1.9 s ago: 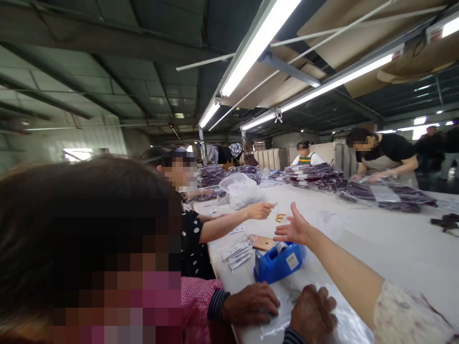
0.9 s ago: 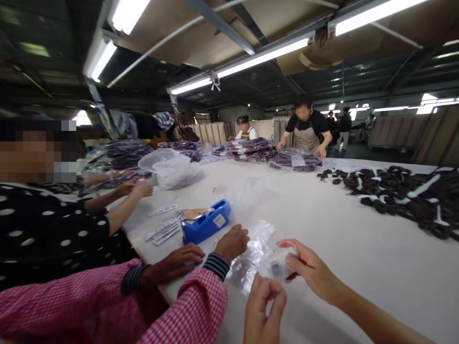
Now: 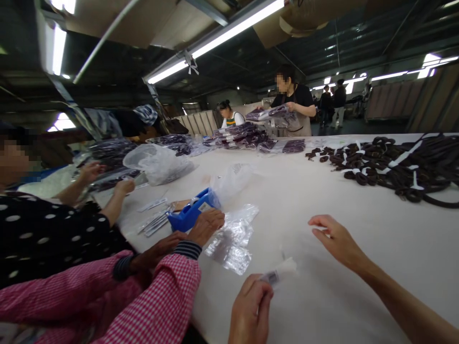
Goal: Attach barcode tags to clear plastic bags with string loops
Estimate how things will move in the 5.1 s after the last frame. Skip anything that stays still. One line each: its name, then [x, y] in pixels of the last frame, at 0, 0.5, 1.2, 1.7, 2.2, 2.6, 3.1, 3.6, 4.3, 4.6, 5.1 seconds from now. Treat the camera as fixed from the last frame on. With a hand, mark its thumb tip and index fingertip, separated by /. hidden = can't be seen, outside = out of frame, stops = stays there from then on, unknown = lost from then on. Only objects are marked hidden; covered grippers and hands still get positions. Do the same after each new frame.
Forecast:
white barcode tag with string loop: [278, 273] [285, 281] [277, 288] [278, 290] [277, 294] [286, 265] [297, 259] [296, 258] [295, 273] [295, 273] [292, 278]
small clear plastic bag: hidden hidden [276, 309] [277, 307] [278, 309] [276, 315] [274, 325] [273, 328] [272, 327] [274, 327] [277, 319]
left hand: [270, 291]/[274, 302] [271, 298]/[277, 306] [266, 313]/[272, 316] [265, 308]/[272, 315] [266, 308]/[273, 318] [264, 305]/[262, 316] [269, 313]/[271, 310] [271, 308]/[270, 313] [273, 308]/[271, 310] [275, 312]/[274, 314] [268, 297]/[277, 299]
right hand: [310, 232]/[310, 233] [294, 283]/[287, 278] [295, 283]/[302, 290] [291, 282]/[282, 280] [298, 289]/[295, 298] [300, 264]/[296, 271] [310, 257]/[300, 252] [309, 256]/[300, 252] [307, 268]/[297, 265] [308, 267]/[298, 266] [306, 273]/[297, 275]

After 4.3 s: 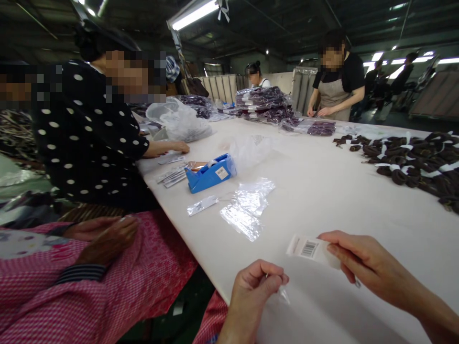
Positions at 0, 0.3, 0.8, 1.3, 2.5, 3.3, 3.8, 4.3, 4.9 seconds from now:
white barcode tag with string loop: [313, 250] [313, 251] [311, 255] [311, 258] [315, 260] [316, 263] [316, 264] [309, 266] [318, 263]
small clear plastic bag: [281, 292] [282, 293] [286, 286] [287, 282] [287, 281] [289, 280] [300, 301] [295, 294] [294, 286]
left hand: [284, 276]/[281, 278] [286, 280]/[284, 281] [280, 265]/[287, 269] [283, 268]/[287, 268] [278, 266]/[282, 262] [279, 262]/[286, 260] [297, 282]/[308, 286] [292, 277]/[302, 287] [287, 274]/[290, 266]
right hand: [330, 249]/[315, 244] [331, 249]/[316, 245] [329, 254]/[315, 253] [327, 256]/[318, 264] [328, 256]/[323, 269] [332, 260]/[313, 261] [330, 259]/[319, 267] [318, 270]/[314, 273] [329, 262]/[326, 271]

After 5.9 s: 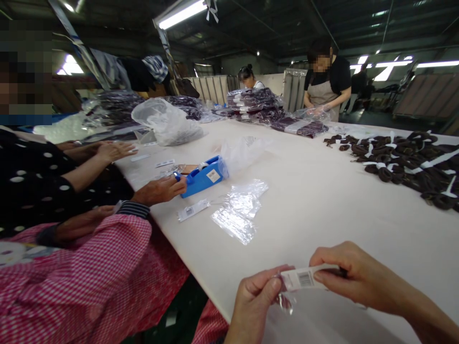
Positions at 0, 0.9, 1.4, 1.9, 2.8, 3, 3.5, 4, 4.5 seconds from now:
white barcode tag with string loop: [307, 278] [308, 281] [311, 286] [312, 291] [309, 304] [309, 300] [310, 298] [304, 292] [302, 292]
small clear plastic bag: [286, 299] [284, 308] [287, 320] [285, 331] outside [287, 337] [282, 343] [275, 327] [276, 335]
left hand: [284, 278]/[289, 271] [289, 284]/[287, 286] [289, 293]/[295, 295] [294, 300]/[294, 284] [301, 309]/[300, 283] [298, 299]/[300, 280] [292, 298]/[294, 298] [285, 272]/[288, 265] [290, 293]/[298, 300]
right hand: [317, 275]/[319, 286] [322, 278]/[320, 289] [326, 283]/[324, 293] [327, 286]/[324, 296] [323, 298]/[319, 306] [325, 295]/[322, 304] [324, 292]/[322, 299] [317, 288]/[315, 293] [313, 289]/[313, 296]

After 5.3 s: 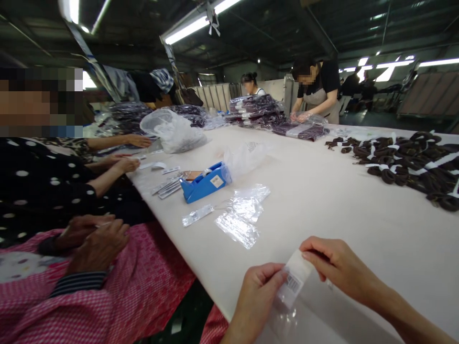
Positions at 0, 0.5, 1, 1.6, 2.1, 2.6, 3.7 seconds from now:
white barcode tag with string loop: [295, 276] [285, 299] [282, 283] [188, 232] [185, 223] hidden hidden
small clear plastic bag: [285, 311] [282, 307] [280, 287] [187, 235] [183, 225] hidden hidden
left hand: [289, 273]/[297, 272] [291, 270]/[300, 269] [274, 283]/[268, 242] [183, 235]/[183, 225] [173, 232]/[174, 222] [242, 265]/[246, 250] [254, 269]/[260, 261]
right hand: [307, 254]/[305, 264] [295, 271]/[297, 280] unknown

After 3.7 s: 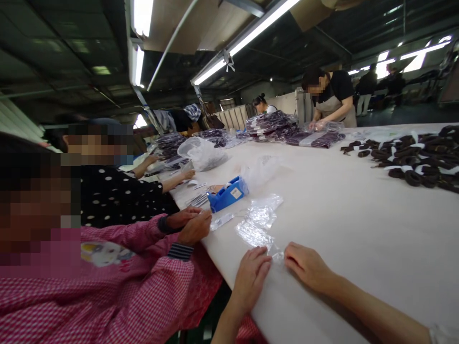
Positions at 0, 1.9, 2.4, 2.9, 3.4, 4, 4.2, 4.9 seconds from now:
white barcode tag with string loop: [222, 221] [214, 230] [218, 231] [241, 232] [274, 259] [283, 262] [281, 262] [279, 263]
small clear plastic bag: [276, 256] hidden hidden [253, 279] [278, 296] [276, 287] stops
right hand: [286, 260]/[288, 268] [221, 228]/[226, 227] [223, 233]/[226, 228] [258, 232]/[259, 234] [300, 270]/[294, 274] [330, 272]/[327, 261] [319, 242]/[316, 237] [298, 264]/[301, 276]

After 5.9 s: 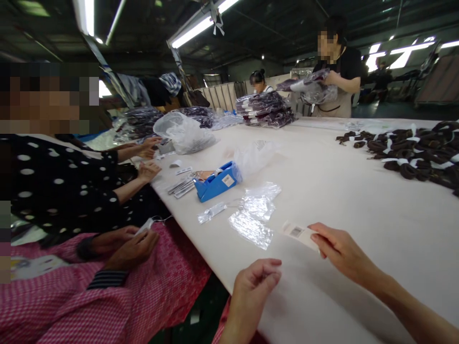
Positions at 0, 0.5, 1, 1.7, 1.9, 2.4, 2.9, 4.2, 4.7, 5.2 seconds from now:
white barcode tag with string loop: [301, 235] [318, 254] [322, 255] [326, 262] [326, 266] [325, 270] [318, 273] [316, 284] [316, 278] [319, 283]
small clear plastic bag: [287, 293] [295, 291] [287, 295] [300, 293] [302, 292] [299, 298] [298, 303] [301, 293] [299, 305] [299, 321]
left hand: [280, 275]/[281, 282] [295, 290]/[291, 293] [287, 279]/[296, 296] [299, 296]/[302, 306] [300, 296]/[301, 303] [298, 291]/[303, 295] [301, 291]/[308, 302] [302, 284]/[311, 299] [301, 279]/[308, 307] [310, 282]/[318, 305]
right hand: [313, 237]/[308, 241] [333, 251]/[324, 254] [338, 253]/[329, 256] [340, 257]/[334, 265] [341, 260]/[334, 268] [337, 263]/[335, 275] [334, 269]/[324, 276] [333, 275]/[321, 287] [324, 258]/[325, 261] [325, 261]/[326, 265]

